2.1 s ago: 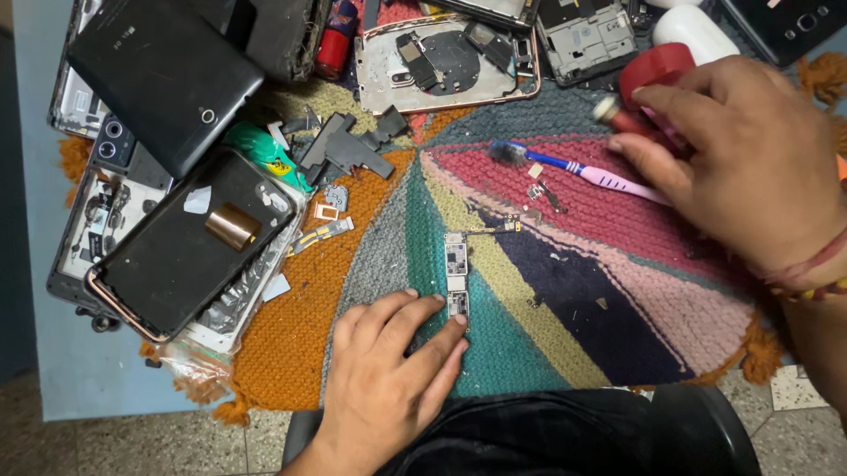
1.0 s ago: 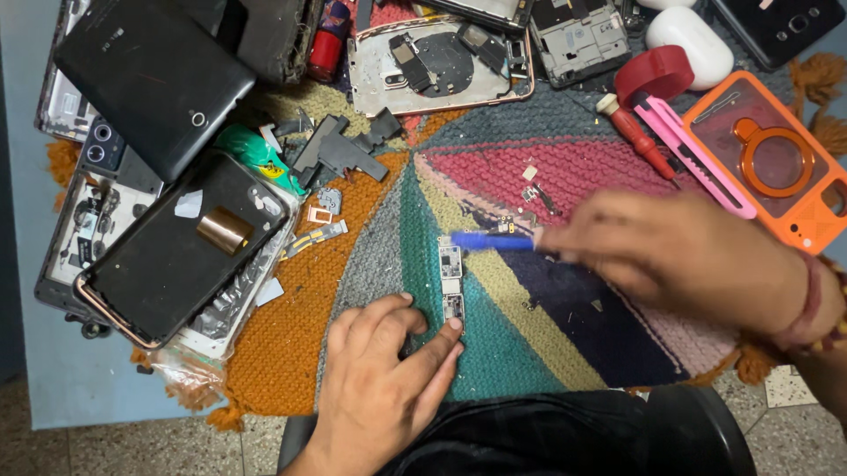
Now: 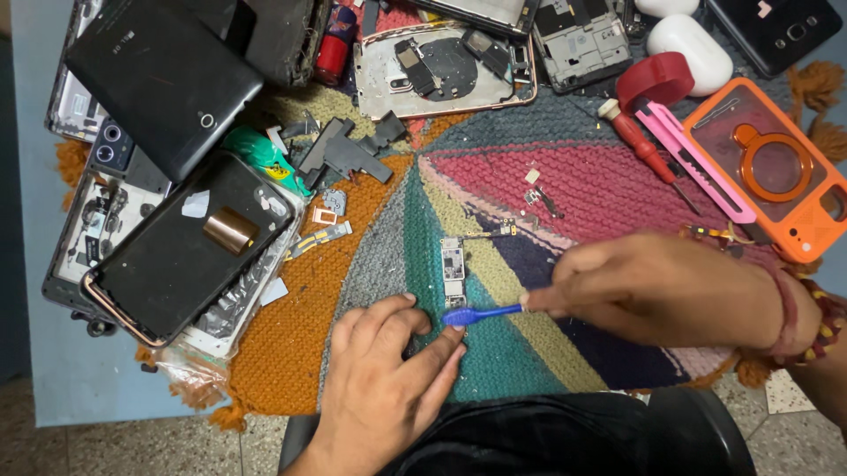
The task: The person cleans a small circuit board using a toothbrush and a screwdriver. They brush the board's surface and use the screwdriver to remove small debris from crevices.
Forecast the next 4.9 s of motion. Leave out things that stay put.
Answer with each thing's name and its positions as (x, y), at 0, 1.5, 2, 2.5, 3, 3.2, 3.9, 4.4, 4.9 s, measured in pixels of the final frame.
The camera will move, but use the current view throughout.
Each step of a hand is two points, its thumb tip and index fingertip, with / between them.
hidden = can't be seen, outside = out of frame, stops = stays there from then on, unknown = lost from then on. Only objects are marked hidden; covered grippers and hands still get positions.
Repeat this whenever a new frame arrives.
blue and pink toothbrush: (537, 305) (535, 287) (534, 246) (533, 291) (534, 263) (535, 263) (534, 281) (535, 241) (533, 297)
right hand: (571, 319)/(536, 308) (570, 306)/(519, 290) (573, 279)/(523, 249) (563, 308)/(506, 288) (563, 288)/(514, 270) (566, 292)/(519, 266) (572, 299)/(510, 280) (576, 273)/(525, 241) (567, 311)/(511, 291)

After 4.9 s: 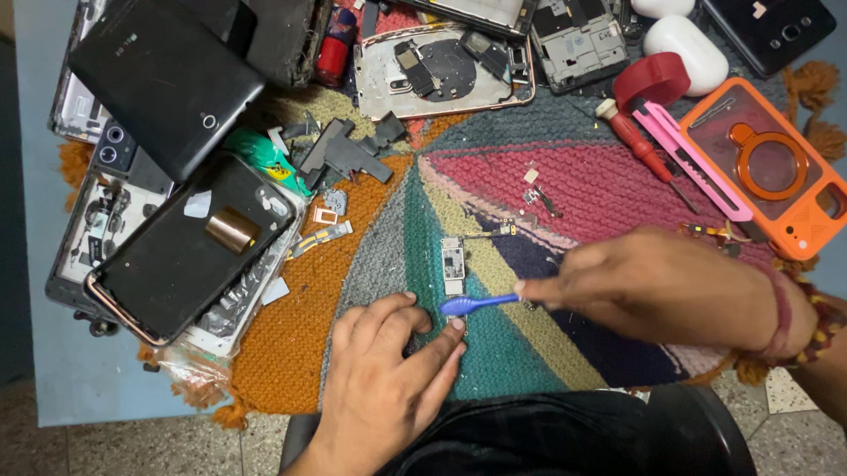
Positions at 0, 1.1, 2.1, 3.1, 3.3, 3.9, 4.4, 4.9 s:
blue and pink toothbrush: (533, 295) (535, 266) (536, 295) (535, 240) (535, 286) (534, 271) (535, 296) (535, 262)
right hand: (567, 309)/(512, 289) (573, 290)/(514, 264) (574, 313)/(518, 295) (574, 274)/(524, 240) (577, 302)/(512, 281) (582, 290)/(515, 269) (575, 309)/(525, 292) (582, 284)/(519, 259)

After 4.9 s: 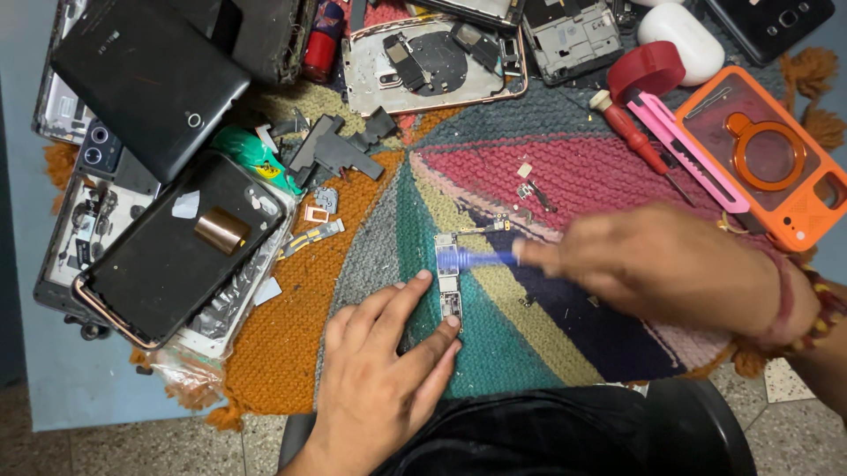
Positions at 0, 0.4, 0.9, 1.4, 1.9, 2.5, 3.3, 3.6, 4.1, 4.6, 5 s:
blue and pink toothbrush: (529, 257) (528, 291) (531, 243) (533, 286) (528, 258) (529, 250) (530, 288) (530, 277) (528, 298) (531, 272) (530, 282)
right hand: (577, 278)/(513, 254) (571, 303)/(519, 290) (562, 270)/(526, 250) (565, 304)/(516, 289) (564, 280)/(506, 258) (563, 277)/(513, 255) (571, 303)/(511, 295) (565, 293)/(506, 276) (573, 309)/(515, 294) (567, 293)/(513, 273) (569, 301)/(518, 282)

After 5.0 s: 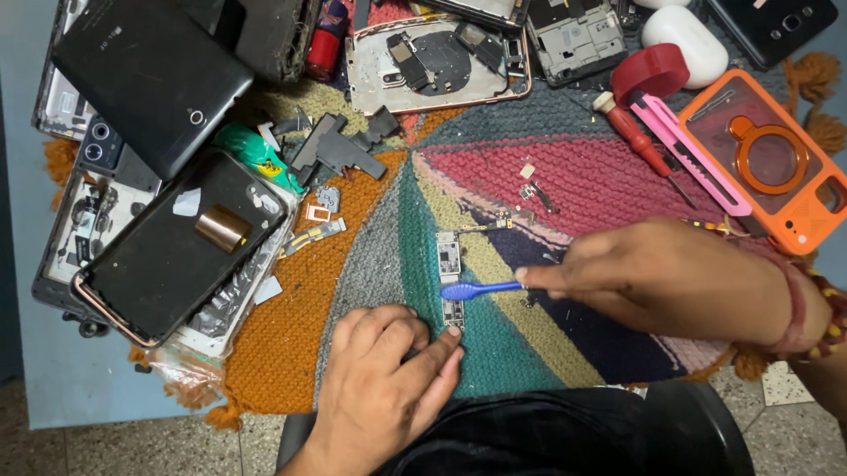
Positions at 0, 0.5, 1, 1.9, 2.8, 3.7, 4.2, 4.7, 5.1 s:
blue and pink toothbrush: (533, 283) (533, 246) (534, 236) (532, 248) (581, 141) (573, 138) stops
red-handled screwdriver: (641, 145) (641, 145) (641, 145) (641, 145) (641, 145) (610, 134) (633, 125) (616, 250) (587, 278)
left hand: (460, 358)/(457, 335) (458, 359)/(455, 333) (458, 359)/(455, 337) (461, 357)/(456, 336) (461, 357)/(456, 335) (454, 356)/(448, 319) (462, 364)/(463, 324) (472, 376)/(473, 327) (467, 366)/(464, 329)
right hand: (573, 302)/(522, 282) (565, 279)/(519, 252) (569, 270)/(524, 233) (568, 275)/(522, 243) (602, 174)/(585, 131) (627, 152)/(640, 130) (647, 157)/(647, 109) (583, 272)/(594, 267) (551, 306)/(578, 295)

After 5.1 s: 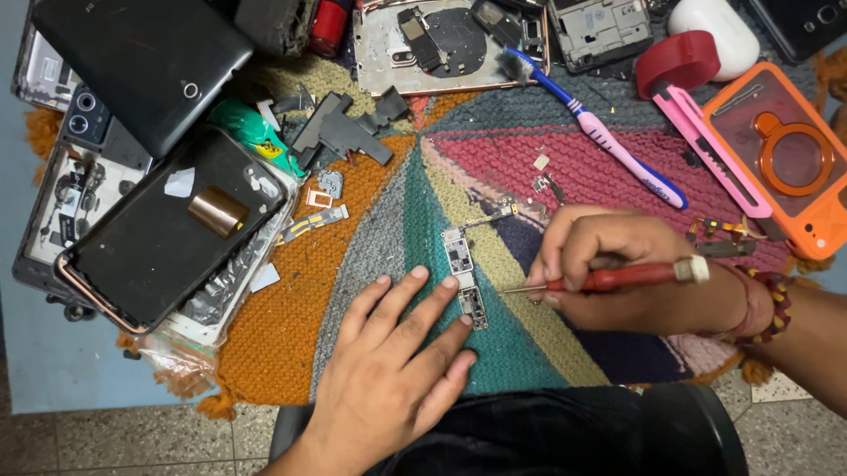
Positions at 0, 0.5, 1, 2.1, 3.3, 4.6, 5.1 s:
red-handled screwdriver: (606, 279) (590, 289) (588, 286) (576, 267) (575, 270) (653, 147) (661, 131)
right hand: (556, 303)/(586, 293) (544, 313)/(571, 301) (543, 311)/(569, 303) (538, 290)/(553, 281) (540, 295)/(550, 285) (611, 165)/(644, 116) (599, 201)/(605, 140)

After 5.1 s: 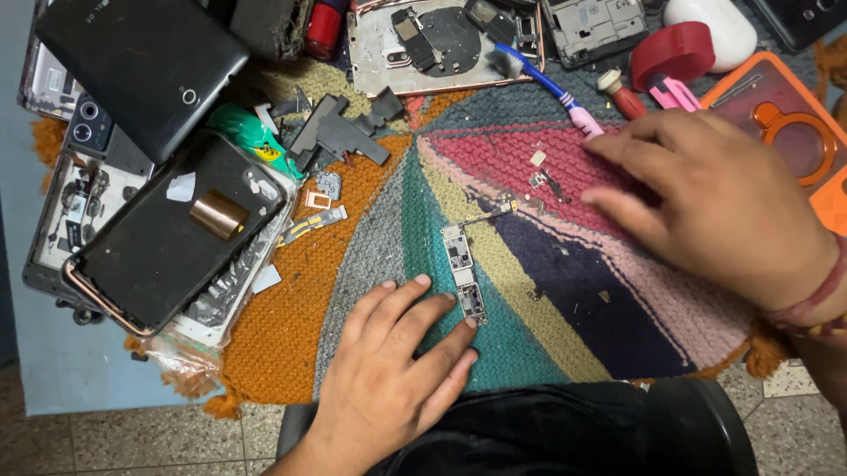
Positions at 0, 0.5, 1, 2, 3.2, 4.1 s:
blue and pink toothbrush: (585, 122) (560, 196) (550, 243) (547, 260) (554, 254) (551, 236)
left hand: (470, 360)/(471, 324) (469, 362)/(471, 324) (469, 363)/(471, 326) (470, 364)/(472, 326) (468, 346)/(445, 271) (457, 321)/(446, 224)
right hand: (595, 199)/(599, 138) (617, 221)/(593, 184) (592, 266)/(553, 239) (582, 273)/(529, 247) (572, 273)/(536, 245) (583, 257)/(547, 236)

